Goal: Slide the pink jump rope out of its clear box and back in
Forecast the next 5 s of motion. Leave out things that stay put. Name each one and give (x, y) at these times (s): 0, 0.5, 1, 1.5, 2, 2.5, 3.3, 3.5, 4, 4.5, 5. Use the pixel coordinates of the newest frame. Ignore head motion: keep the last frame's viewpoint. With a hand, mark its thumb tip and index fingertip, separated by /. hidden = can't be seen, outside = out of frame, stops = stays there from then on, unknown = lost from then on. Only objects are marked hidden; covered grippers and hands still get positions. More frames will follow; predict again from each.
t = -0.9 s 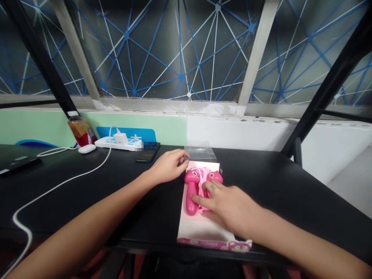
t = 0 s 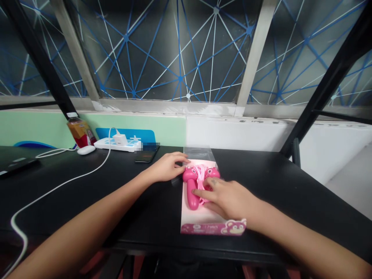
pink jump rope: (200, 183) (202, 179) (203, 178) (202, 167) (199, 168) (198, 166) (200, 164) stops
pink and white cardboard insert: (203, 211) (202, 206) (199, 211) (199, 192) (201, 185) (200, 179) (200, 177) stops
clear plastic box: (199, 157) (202, 160) (202, 161) (202, 165) (201, 170) stops
left hand: (185, 167)/(190, 165) (188, 174)/(196, 171) (186, 171)/(196, 168) (187, 174)/(195, 171) (186, 174)/(192, 176) (188, 183)/(193, 174) (183, 183)/(190, 175) (184, 185)/(190, 175) (186, 179)/(188, 174) stops
right hand: (206, 204)/(194, 194) (205, 198)/(198, 187) (206, 277)/(192, 233) (201, 220)/(195, 203) (216, 191)/(205, 175) (213, 191)/(205, 171) (220, 186)/(211, 174) (220, 188)/(210, 174) (216, 183)/(211, 176) (213, 191)/(211, 187) (211, 195)/(210, 186)

